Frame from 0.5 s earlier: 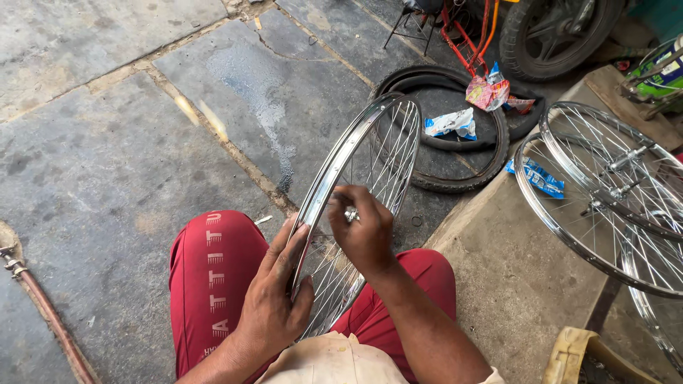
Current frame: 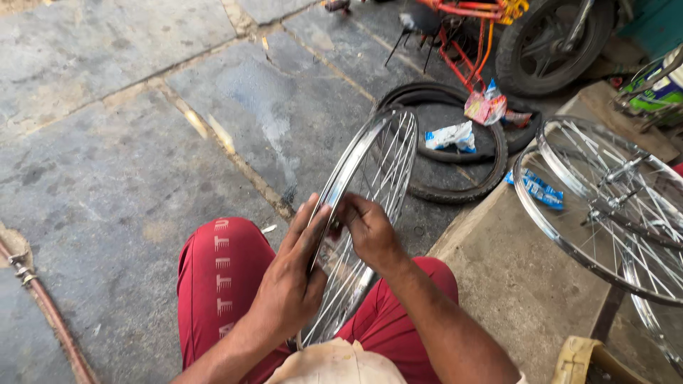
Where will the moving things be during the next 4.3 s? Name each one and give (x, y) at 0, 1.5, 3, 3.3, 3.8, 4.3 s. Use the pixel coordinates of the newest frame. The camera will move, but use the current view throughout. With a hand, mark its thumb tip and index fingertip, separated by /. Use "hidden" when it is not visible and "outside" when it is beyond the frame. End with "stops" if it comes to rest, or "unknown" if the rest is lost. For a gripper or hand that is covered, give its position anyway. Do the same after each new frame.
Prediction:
silver spoked bicycle wheel: (357, 222) (357, 217) (453, 179) (676, 132) (677, 186) (680, 185)
left hand: (309, 273)/(324, 209) (308, 267)/(322, 208) (379, 209)/(388, 188) (557, 173)/(577, 150) (613, 237)/(619, 236) (559, 273)/(575, 272)
right hand: (337, 207)/(327, 212) (334, 223)/(325, 207) (464, 366)/(485, 361) (457, 365)/(481, 360) (448, 372)/(473, 367) (459, 371)/(483, 364)

